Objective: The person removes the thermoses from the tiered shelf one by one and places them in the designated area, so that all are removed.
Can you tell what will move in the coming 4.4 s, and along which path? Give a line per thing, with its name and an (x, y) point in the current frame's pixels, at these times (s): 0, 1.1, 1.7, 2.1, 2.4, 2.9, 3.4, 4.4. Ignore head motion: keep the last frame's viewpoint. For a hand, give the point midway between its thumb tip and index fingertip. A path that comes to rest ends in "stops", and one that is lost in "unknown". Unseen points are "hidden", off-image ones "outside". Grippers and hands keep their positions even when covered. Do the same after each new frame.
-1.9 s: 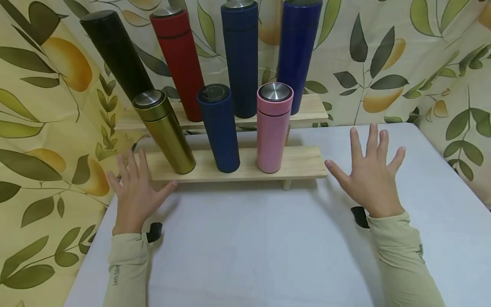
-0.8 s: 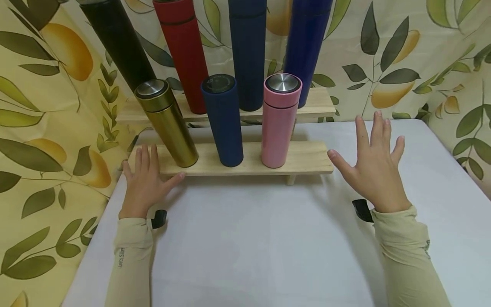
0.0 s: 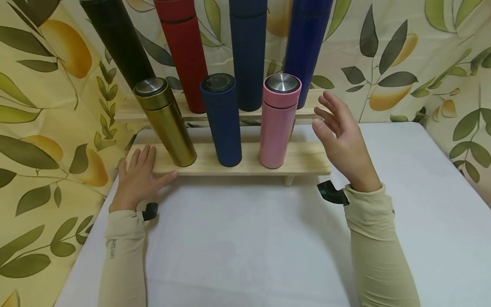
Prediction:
pink thermos: (278, 122) (277, 121) (279, 121) (315, 106) (353, 97) (401, 92) (379, 94) (350, 108)
right hand: (326, 106) (279, 117) (277, 120) (308, 107) (342, 98) (391, 89) (377, 90) (350, 104)

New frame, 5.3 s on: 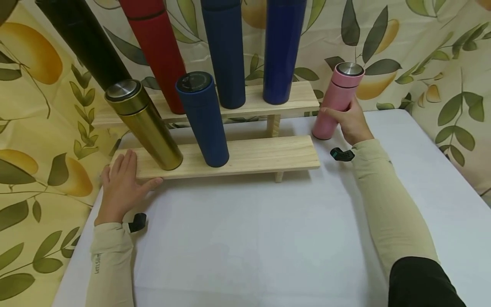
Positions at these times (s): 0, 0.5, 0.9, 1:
right hand: (336, 98) (371, 75) (387, 58) (388, 53)

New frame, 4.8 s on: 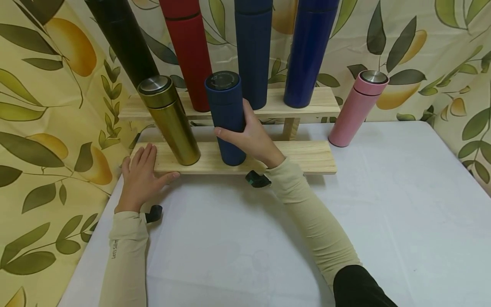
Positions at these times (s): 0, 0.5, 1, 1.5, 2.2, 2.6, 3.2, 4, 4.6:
short dark blue thermos: (227, 119) (228, 120) (235, 118) (260, 113) (310, 107) (342, 98) (389, 89) (424, 93) (411, 105)
right hand: (232, 111) (232, 112) (238, 111) (262, 107) (313, 99) (344, 90) (387, 81) (428, 81) (415, 94)

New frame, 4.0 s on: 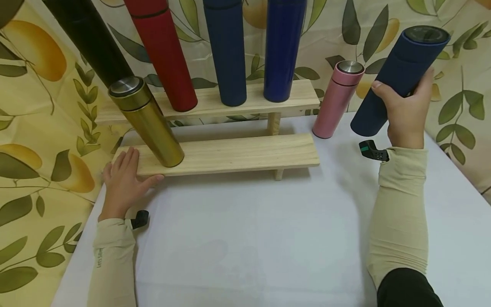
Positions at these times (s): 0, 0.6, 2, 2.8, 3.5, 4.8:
short dark blue thermos: (397, 82) (387, 94) (370, 98) (370, 99) (363, 100) (363, 100)
right hand: (400, 70) (391, 83) (379, 88) (393, 77) (421, 48) (292, 63)

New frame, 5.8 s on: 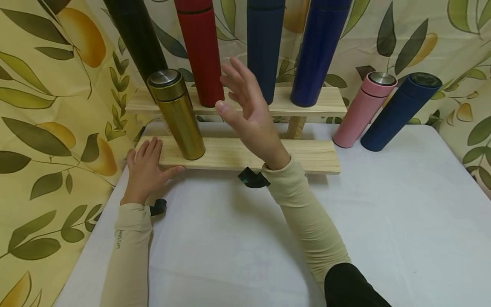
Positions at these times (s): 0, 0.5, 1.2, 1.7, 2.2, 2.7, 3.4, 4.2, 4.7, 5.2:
gold thermos: (179, 116) (179, 116) (179, 116) (178, 116) (178, 116) (178, 115) (188, 116) (207, 116) (228, 117) (251, 118)
right hand: (235, 81) (208, 92) (187, 95) (185, 102) (181, 105) (181, 107) (192, 109) (210, 109) (229, 113) (253, 112)

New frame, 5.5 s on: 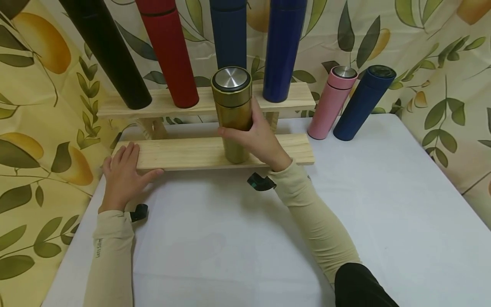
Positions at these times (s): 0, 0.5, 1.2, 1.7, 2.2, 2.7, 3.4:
gold thermos: (234, 115) (254, 110) (287, 105) (317, 102) (344, 101) (373, 107) (417, 108)
right hand: (235, 112) (256, 103) (287, 99) (315, 95) (343, 93) (370, 97) (413, 100)

